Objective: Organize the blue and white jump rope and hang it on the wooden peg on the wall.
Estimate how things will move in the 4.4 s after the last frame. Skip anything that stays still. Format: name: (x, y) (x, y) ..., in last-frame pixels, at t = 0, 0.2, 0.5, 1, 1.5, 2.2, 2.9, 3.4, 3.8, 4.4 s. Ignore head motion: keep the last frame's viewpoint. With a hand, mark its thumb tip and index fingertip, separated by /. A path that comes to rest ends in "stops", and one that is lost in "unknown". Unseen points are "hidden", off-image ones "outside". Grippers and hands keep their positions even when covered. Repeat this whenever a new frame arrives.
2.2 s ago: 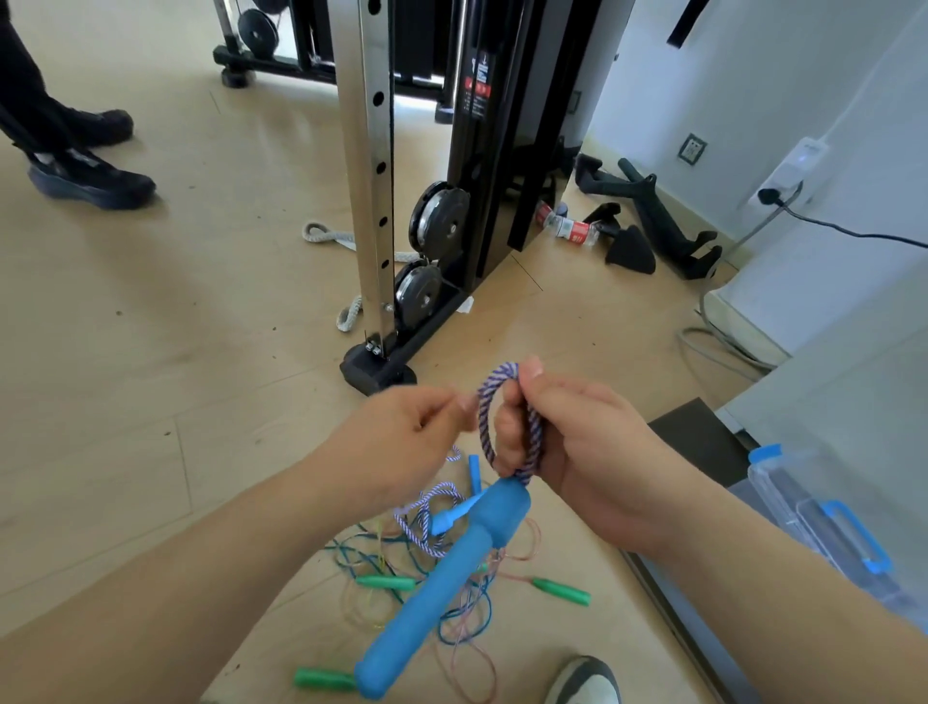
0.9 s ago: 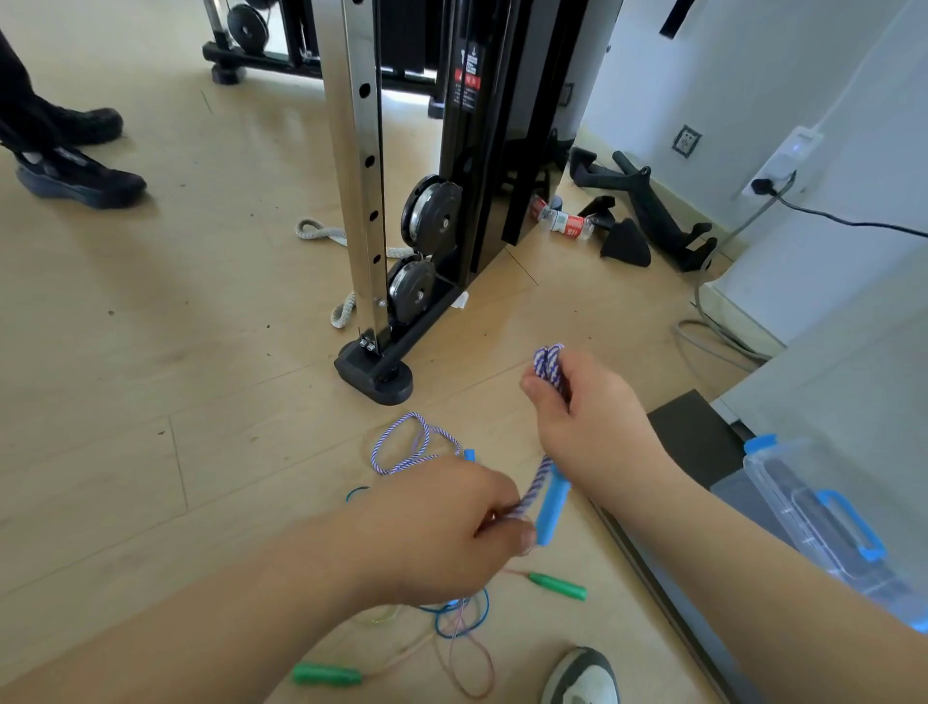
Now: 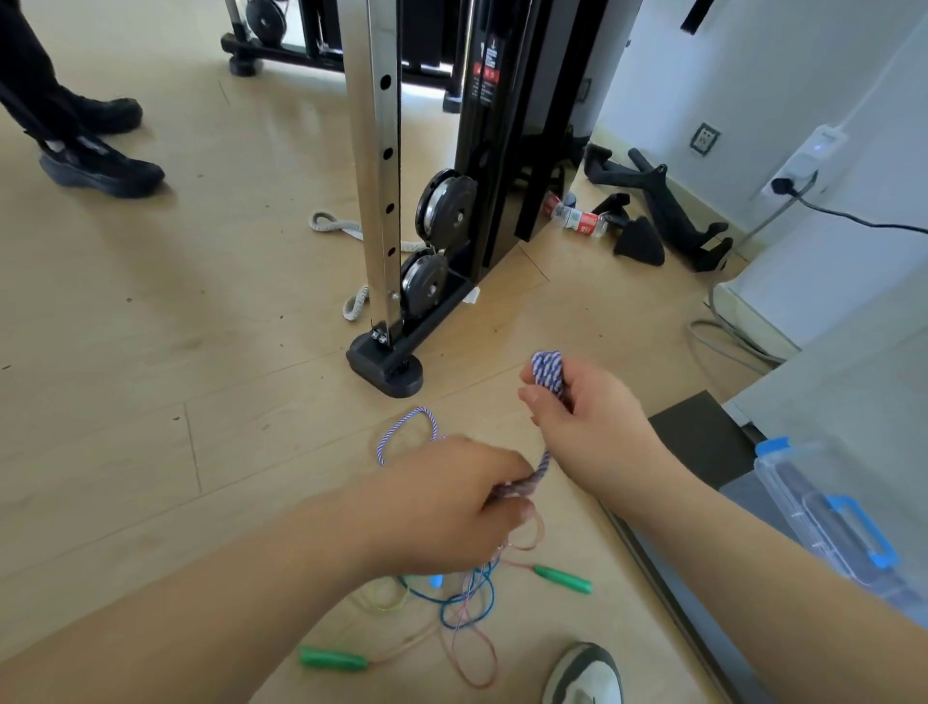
blue and white striped jump rope with blue handles: (547, 399) (520, 398) (525, 409) (539, 400) (496, 429) (532, 394) (551, 371) (508, 374) (531, 381) (504, 412)
left hand: (521, 489)/(490, 506) (501, 403)/(490, 415) (461, 365)/(461, 392) (513, 481)/(498, 496) (461, 356)/(447, 373) (495, 369)/(494, 406) (514, 466)/(479, 485) (501, 422)/(509, 438) (485, 417)/(478, 428) (455, 417)/(487, 428)
right hand: (528, 387)/(527, 393) (513, 387)/(511, 415) (506, 378)/(490, 405) (520, 387)/(539, 410) (468, 405)/(485, 442) (521, 373)/(512, 397) (531, 357)/(519, 373) (485, 358)/(497, 392) (548, 364)/(548, 392) (491, 421)/(468, 415)

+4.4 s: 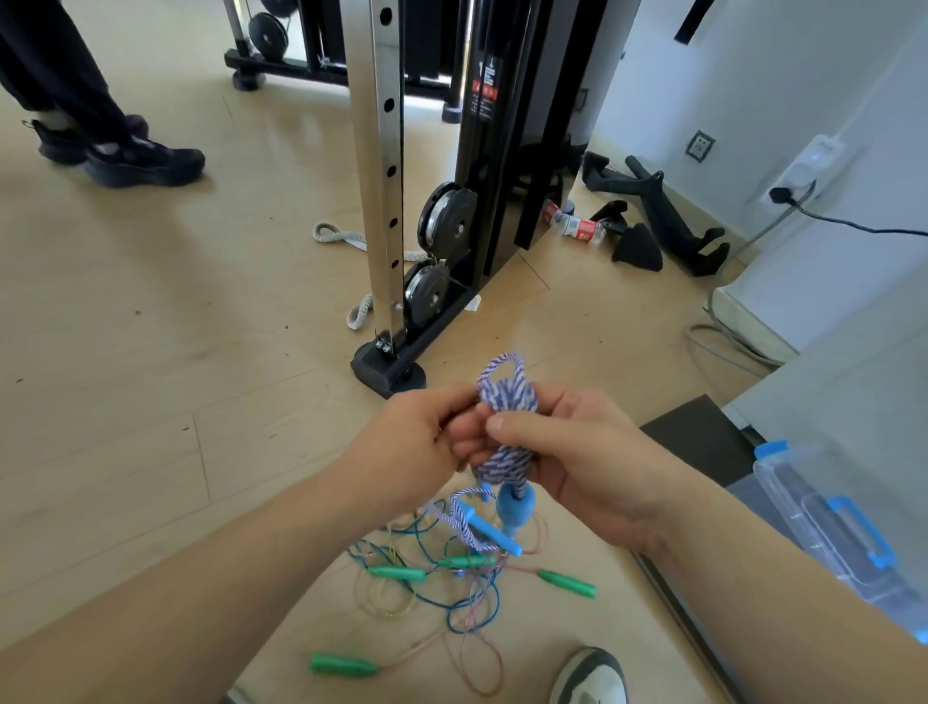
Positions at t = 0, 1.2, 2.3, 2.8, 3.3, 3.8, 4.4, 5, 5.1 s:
blue and white striped jump rope with blue handles: (506, 421) (492, 435) (529, 430) (510, 435) (605, 415) (520, 443) (516, 421) (499, 437) (491, 444)
left hand: (460, 426)/(491, 436) (470, 367)/(470, 377) (498, 385)/(513, 406) (470, 392)/(474, 419) (469, 509)/(508, 518) (498, 390)/(507, 407) (472, 435)/(465, 461) (493, 397)/(484, 400) (481, 382)/(467, 383)
right hand: (494, 430)/(472, 424) (499, 383)/(466, 433) (516, 415)/(500, 423) (502, 391)/(509, 450) (613, 364)/(602, 380) (518, 391)/(493, 418) (510, 388)/(481, 395) (515, 361)/(463, 417) (478, 379)/(446, 420)

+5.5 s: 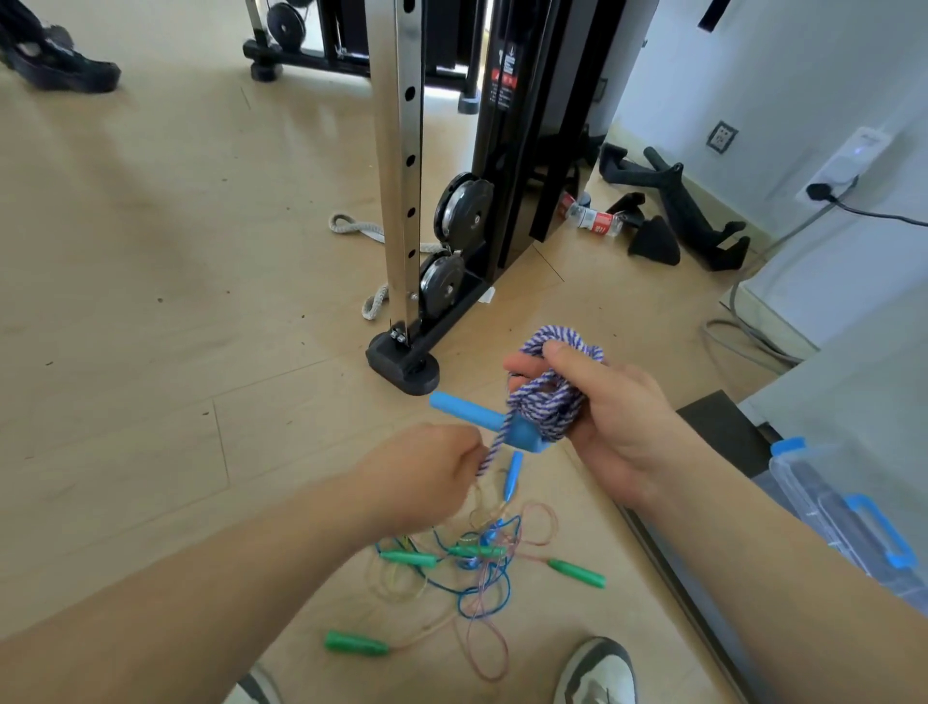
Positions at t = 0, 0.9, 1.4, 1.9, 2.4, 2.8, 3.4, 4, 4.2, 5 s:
blue and white striped jump rope with blue handles: (551, 395) (496, 447) (511, 451) (505, 468) (502, 465) (505, 444) (525, 451) (507, 447) (506, 445) (502, 431)
left hand: (471, 448)/(457, 472) (489, 375)/(491, 379) (492, 443)/(508, 404) (488, 465)/(511, 434) (480, 459)/(495, 448) (485, 438)/(494, 422) (408, 409)/(415, 418) (440, 376)/(438, 349) (394, 315)/(402, 304) (472, 359)/(499, 405)
right hand: (542, 353)/(522, 365) (475, 445)/(472, 456) (501, 464)/(504, 433) (512, 466)/(487, 391) (513, 480)/(533, 457) (513, 446)/(503, 413) (537, 436)/(526, 434) (514, 429)/(514, 440) (515, 427)/(508, 428) (509, 412)/(508, 406)

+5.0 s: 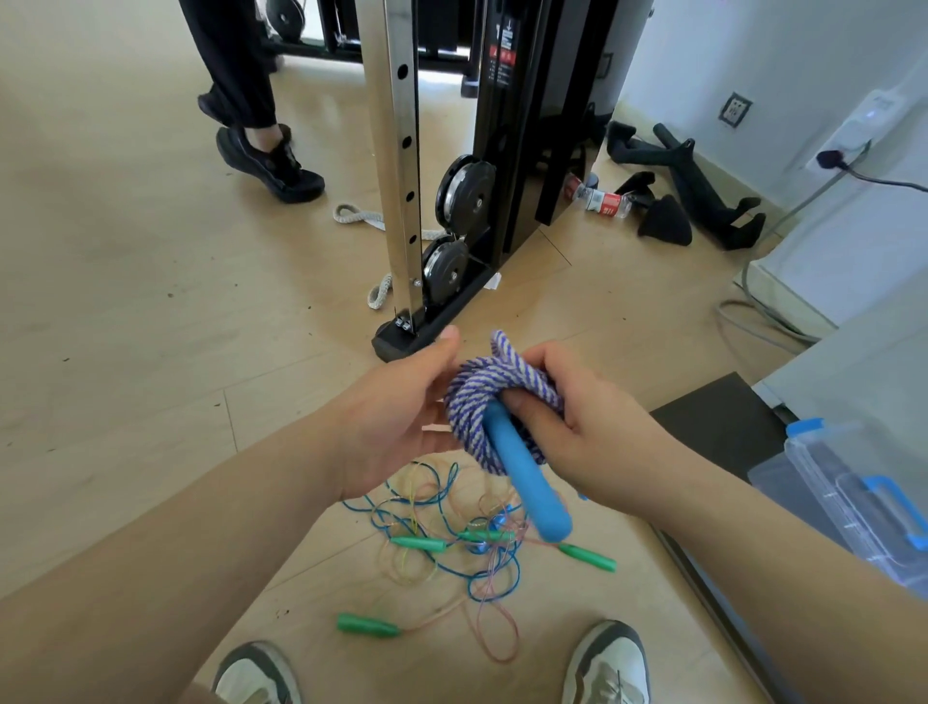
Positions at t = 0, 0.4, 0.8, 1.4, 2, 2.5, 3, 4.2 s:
blue and white striped jump rope with blue handles: (500, 411) (504, 413) (498, 427) (522, 402) (507, 438) (515, 417) (496, 426) (481, 410)
left hand: (469, 339)/(498, 386) (489, 449)/(510, 398) (466, 479)/(496, 436) (514, 461)/(490, 392) (492, 462)/(501, 367) (486, 426)/(514, 389) (476, 394)/(503, 360) (449, 386)/(450, 384)
right hand: (506, 391)/(505, 385) (504, 408)/(508, 395) (507, 423)/(514, 421) (524, 386)/(545, 385) (500, 435)/(509, 422) (522, 404)/(533, 401) (507, 457)/(516, 433) (551, 428)/(520, 393)

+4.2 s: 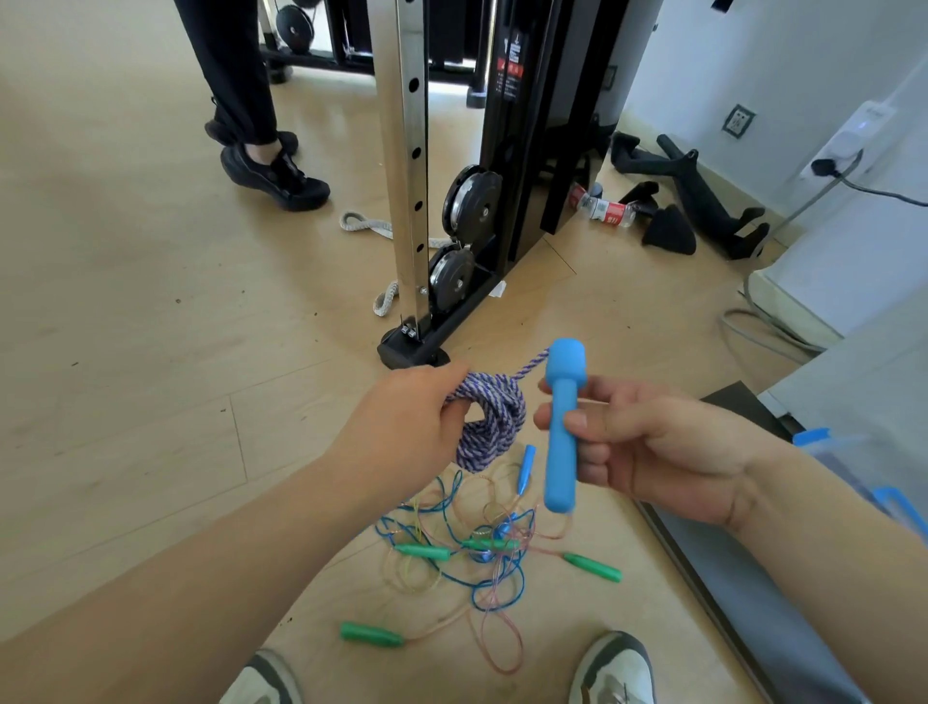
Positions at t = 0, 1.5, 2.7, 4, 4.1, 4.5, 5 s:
blue and white striped jump rope with blue handles: (490, 418) (516, 422) (528, 422) (506, 404) (513, 407) (497, 399) (534, 418)
left hand: (458, 394)/(459, 392) (499, 422)/(524, 406) (522, 419)/(532, 388) (488, 401)/(496, 374) (497, 404)/(503, 363) (479, 395)/(482, 351) (541, 406)/(539, 374)
right hand: (562, 437)/(529, 402) (534, 418)/(531, 354) (533, 421)/(530, 381) (571, 460)/(522, 402) (541, 457)/(514, 405) (586, 408)/(576, 401) (557, 441)/(522, 368)

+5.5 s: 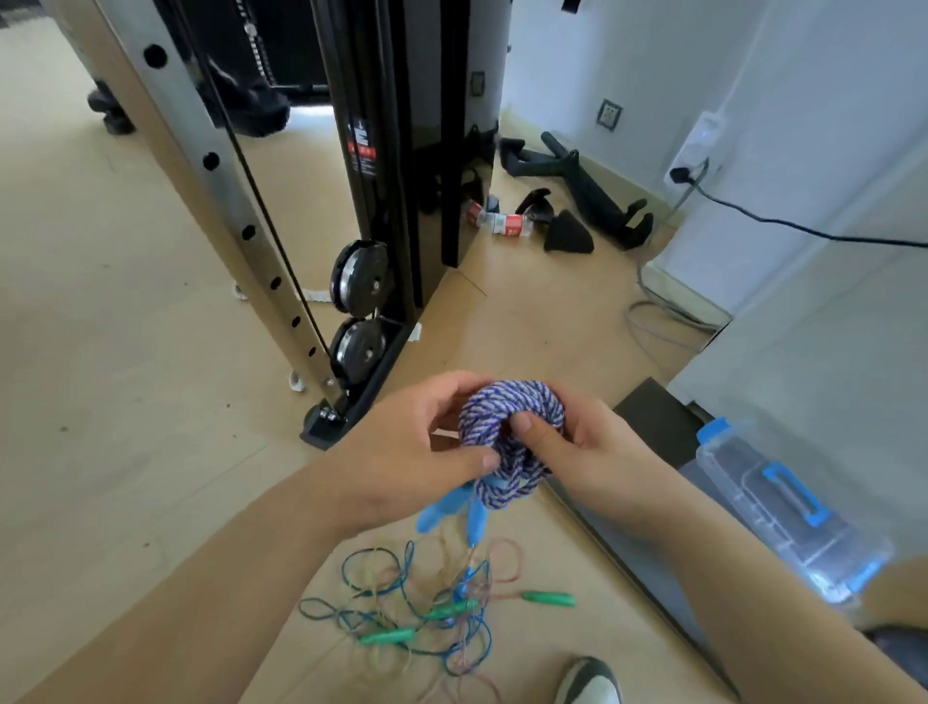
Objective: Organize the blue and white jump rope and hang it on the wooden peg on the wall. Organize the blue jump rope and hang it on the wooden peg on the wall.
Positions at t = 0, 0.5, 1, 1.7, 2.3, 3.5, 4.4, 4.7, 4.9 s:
blue and white striped jump rope with blue handles: (510, 438) hidden hidden outside outside outside outside outside hidden

